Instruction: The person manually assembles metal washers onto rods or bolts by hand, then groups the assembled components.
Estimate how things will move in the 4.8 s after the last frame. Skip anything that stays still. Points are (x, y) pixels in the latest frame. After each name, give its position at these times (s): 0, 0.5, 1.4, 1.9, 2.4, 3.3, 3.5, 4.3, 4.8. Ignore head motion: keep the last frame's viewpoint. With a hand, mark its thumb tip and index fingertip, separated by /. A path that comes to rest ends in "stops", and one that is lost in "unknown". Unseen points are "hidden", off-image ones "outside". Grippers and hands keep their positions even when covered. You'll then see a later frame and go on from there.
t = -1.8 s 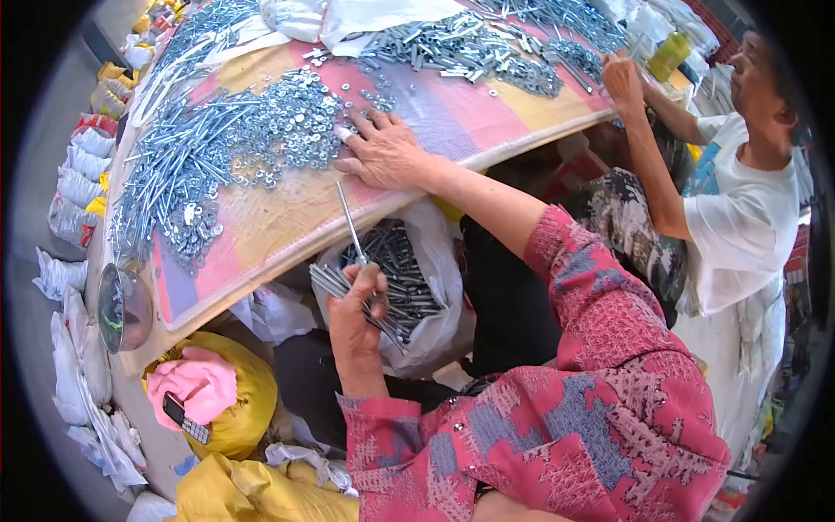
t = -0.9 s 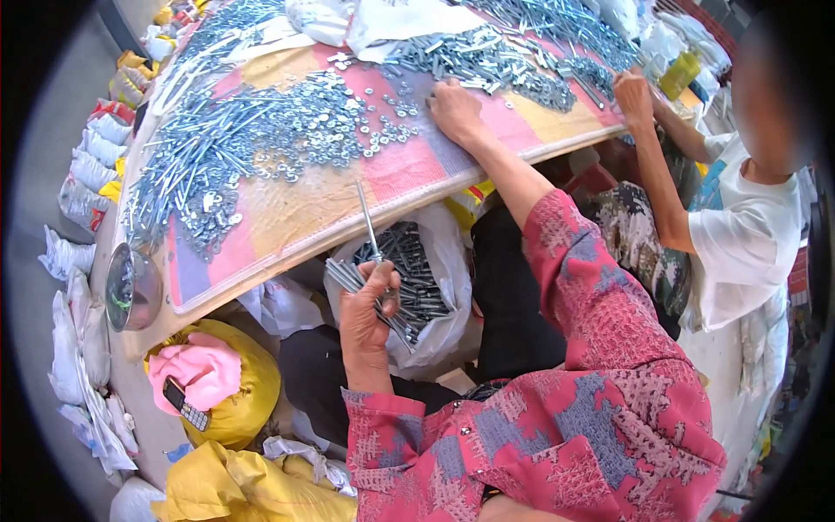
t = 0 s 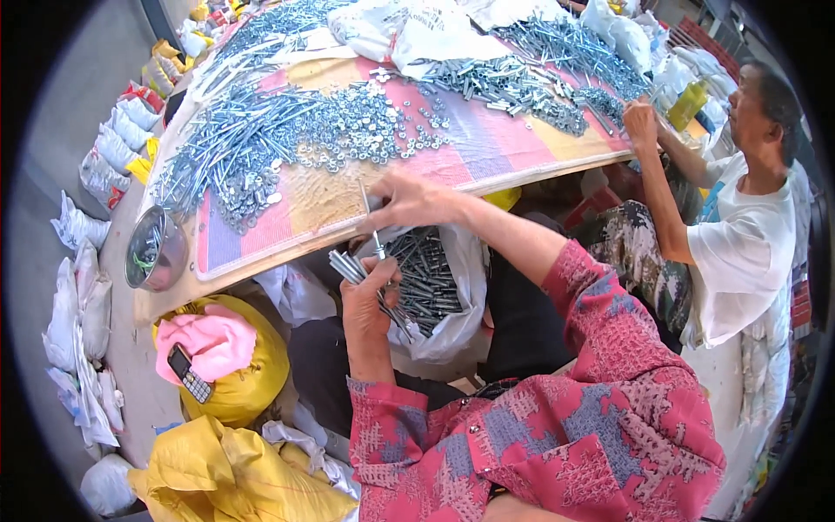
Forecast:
bundle of steel bolts: (363, 284) (321, 273) (346, 290) (374, 299) (401, 274) (392, 276) (393, 278) (337, 311) (325, 317)
long steel bolt: (374, 228) (332, 224) (352, 221) hidden hidden hidden hidden hidden hidden
long steel bolt: hidden hidden hidden hidden (416, 228) (410, 222) (411, 223) (339, 242) (304, 259)
short metal sleeve: hidden hidden hidden hidden hidden (429, 142) (423, 166) (341, 255) (234, 226)
left hand: (390, 258)/(389, 261) (367, 266)/(364, 258) (372, 264)/(370, 263) (406, 280)/(399, 267) (412, 255)/(425, 260) (410, 258)/(420, 268) (414, 255)/(423, 266) (339, 276)/(357, 280) (323, 281)/(343, 287)
right hand: (367, 222)/(378, 215) (339, 362)/(315, 339) (363, 242)/(358, 234) (400, 268)/(404, 267) (418, 174)/(423, 181) (426, 128)/(422, 140) (421, 149)/(421, 162) (335, 232)/(328, 247) (221, 208)/(240, 213)

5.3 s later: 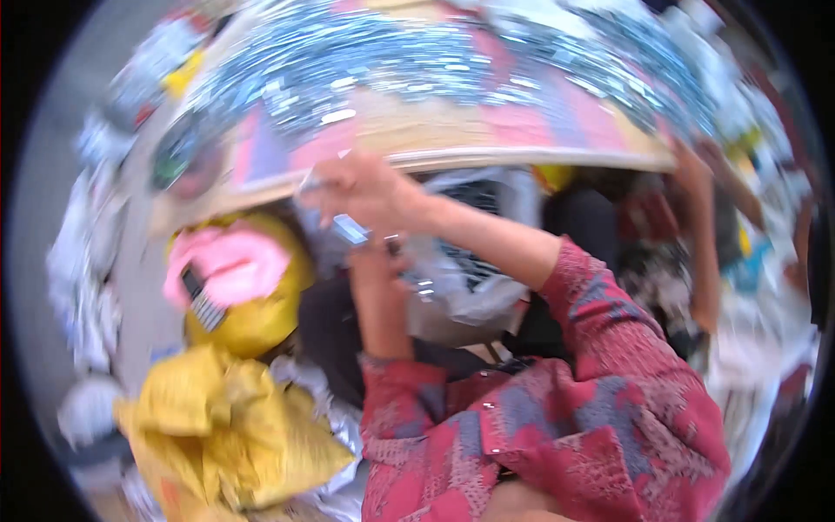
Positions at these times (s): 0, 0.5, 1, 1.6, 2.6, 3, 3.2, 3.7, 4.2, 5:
bundle of steel bolts: (365, 241) (423, 243) (447, 225) (445, 230) (360, 267) (371, 250) (382, 247) (390, 237) (412, 225) (460, 230)
long steel bolt: (402, 184) (434, 177) (465, 169) (476, 176) (350, 188) (370, 182) (383, 178) (389, 173) (419, 162) (482, 172)
short metal sleeve: hidden hidden (531, 94) (503, 126) hidden hidden hidden hidden hidden hidden
left hand: (389, 218)/(393, 220) (437, 211)/(446, 221) (465, 202)/(472, 211) (471, 209)/(479, 220) (363, 225)/(373, 220) (384, 210)/(389, 208) (398, 207)/(402, 204) (405, 195)/(415, 195) (430, 188)/(437, 190) (487, 202)/(486, 207)
right hand: (312, 196)/(324, 197) (574, 92)/(573, 91) (537, 84)/(525, 85) (510, 112)/(501, 117) (353, 158)/(362, 159) (351, 108)/(357, 104) (378, 120)/(384, 127) (421, 173)/(416, 161) (414, 99)/(421, 96) (488, 126)/(492, 130)

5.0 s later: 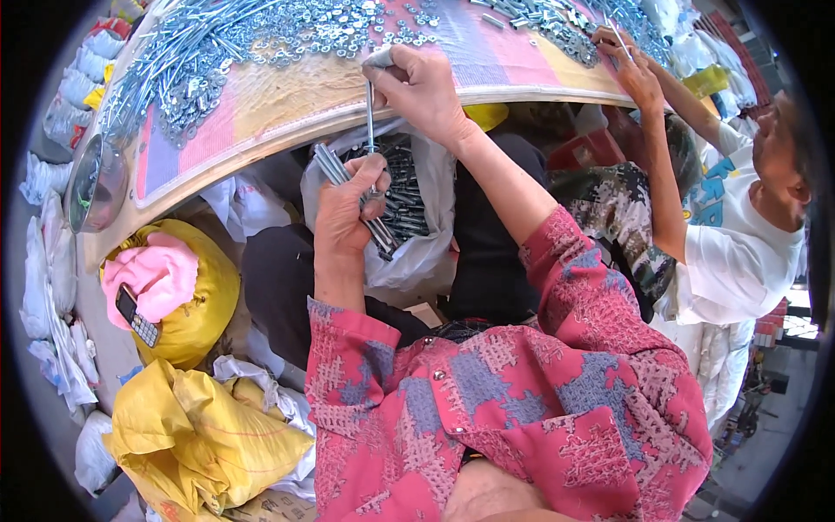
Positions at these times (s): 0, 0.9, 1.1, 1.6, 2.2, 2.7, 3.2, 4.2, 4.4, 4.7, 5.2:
bundle of steel bolts: (352, 196) (354, 189) (348, 193) (313, 207) (293, 205) (240, 198) (258, 230) (333, 177) (341, 159) (358, 180) (336, 191)
long steel bolt: (369, 125) (386, 118) (374, 123) (333, 124) (286, 129) (260, 146) hidden hidden hidden hidden hidden
long steel bolt: hidden hidden hidden hidden hidden hidden hidden (416, 68) (353, 92) (375, 123) (360, 121)
left hand: (378, 158)/(381, 164) (390, 159)/(384, 159) (381, 162)/(377, 164) (314, 158)/(320, 153) (308, 178)/(300, 167) (288, 173)/(288, 173) (288, 191)/(299, 183) (350, 134)/(378, 139) (349, 123)/(377, 114) (371, 140)/(387, 154) (357, 158)/(374, 168)
right hand: (370, 72)/(377, 76) (390, 63)/(400, 74) (368, 75)/(389, 83) (326, 174)/(319, 158) (301, 193)/(288, 167) (295, 233)/(280, 216) (345, 153)/(354, 149) (399, 84)/(396, 80) (386, 159)/(389, 112) (477, 22)/(481, 17) (417, 38)/(405, 44)

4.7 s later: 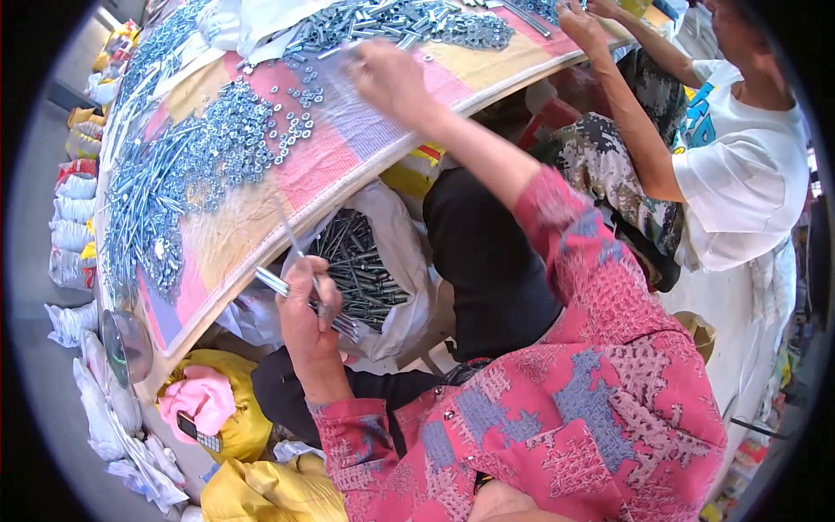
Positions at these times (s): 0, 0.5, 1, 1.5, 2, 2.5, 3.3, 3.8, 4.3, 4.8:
bundle of steel bolts: (303, 300) (296, 307) (289, 329) (258, 362) (257, 363) (259, 346) (274, 326) (278, 320) (259, 340) (265, 333)
long steel bolt: (295, 243) (287, 241) (285, 276) (216, 319) (221, 321) (223, 300) (242, 277) (248, 269) (222, 291) (236, 277)
short metal sleeve: hidden (289, 149) (279, 247) hidden hidden hidden hidden hidden hidden hidden
left hand: (297, 261)/(319, 263) (299, 275)/(319, 273) (299, 300)/(313, 300) (243, 334)/(246, 317) (240, 334)/(251, 318) (247, 314)/(255, 301) (267, 292)/(274, 279) (274, 288)/(282, 274) (248, 306)/(254, 296) (264, 300)/(272, 290)
right hand: (349, 76)/(353, 65) (294, 138)/(290, 146) (258, 239)/(264, 239) (176, 246)/(183, 233) (182, 222)/(186, 215) (193, 226)/(204, 211) (225, 217)/(231, 199) (228, 212)/(233, 199) (240, 269)/(225, 264) (217, 222)/(226, 219)

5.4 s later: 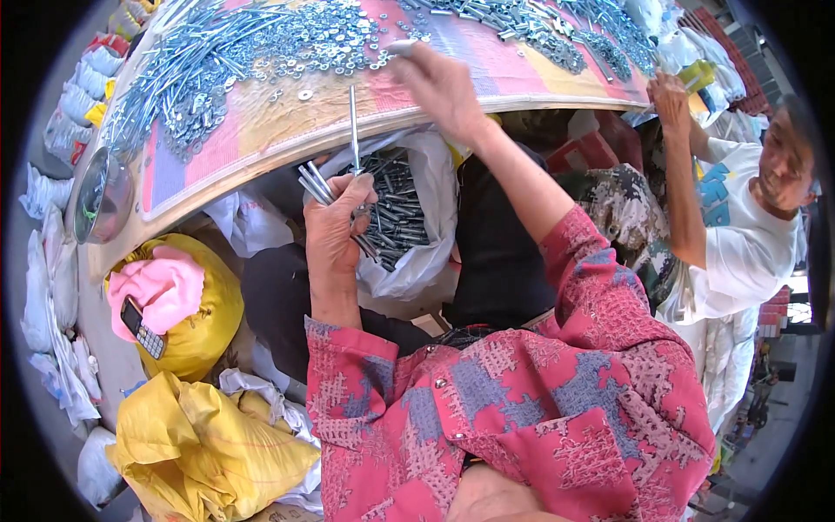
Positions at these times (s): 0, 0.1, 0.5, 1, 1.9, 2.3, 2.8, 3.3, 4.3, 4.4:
bundle of steel bolts: (334, 206) (334, 205) (343, 197) (339, 204) (302, 219) (278, 229) (288, 224) (344, 218) (352, 202) (352, 203)
long steel bolt: (355, 134) (355, 133) (366, 128) (361, 136) (289, 143) (273, 143) hidden hidden hidden hidden
long steel bolt: hidden hidden hidden hidden hidden hidden hidden (360, 173) (368, 132) (368, 132)
left hand: (366, 180)/(363, 182) (365, 177)/(362, 180) (374, 168)/(368, 171) (370, 178)/(367, 181) (309, 189)/(305, 183) (305, 190)/(301, 190) (319, 196)/(311, 184) (359, 184)/(370, 179) (370, 167)/(385, 176) (370, 168)/(385, 177)
right hand: (391, 72)/(391, 61) (417, 55)/(423, 48) (404, 57)/(415, 52) (360, 89)/(374, 87) (313, 192)/(300, 164) (305, 205)/(299, 186) (347, 161)/(358, 145) (355, 139)/(362, 157) (407, 46)/(396, 51) (406, 49)/(395, 55)

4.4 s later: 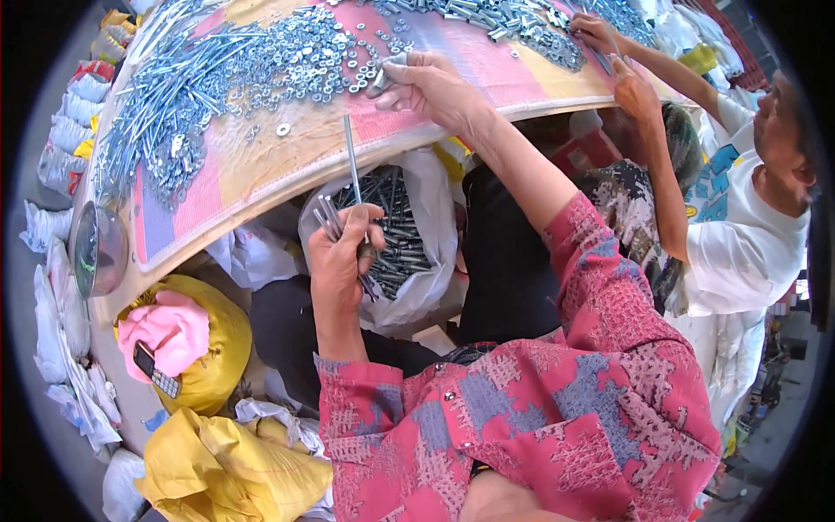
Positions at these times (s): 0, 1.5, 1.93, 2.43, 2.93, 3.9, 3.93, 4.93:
bundle of steel bolts: (344, 245) (309, 272) (259, 277) (314, 257) (342, 243) (333, 248) (326, 248) (255, 239)
long steel bolt: (354, 167) (299, 194) (221, 213) (309, 178) (343, 159) (327, 164) (318, 162) (250, 174)
left hand: (359, 207)/(376, 213) (323, 236)/(329, 221) (251, 229)/(262, 215) (334, 219)/(341, 210) (364, 202)/(358, 202) (353, 209)/(353, 211) (347, 208)/(347, 210) (297, 226)/(289, 220)
right hand: (388, 65)/(376, 72) (278, 133)/(280, 151) (245, 145)/(247, 127) (292, 122)/(299, 141) (396, 47)/(405, 36) (324, 144)/(328, 144) (323, 143)/(328, 141) (290, 308)/(261, 291)

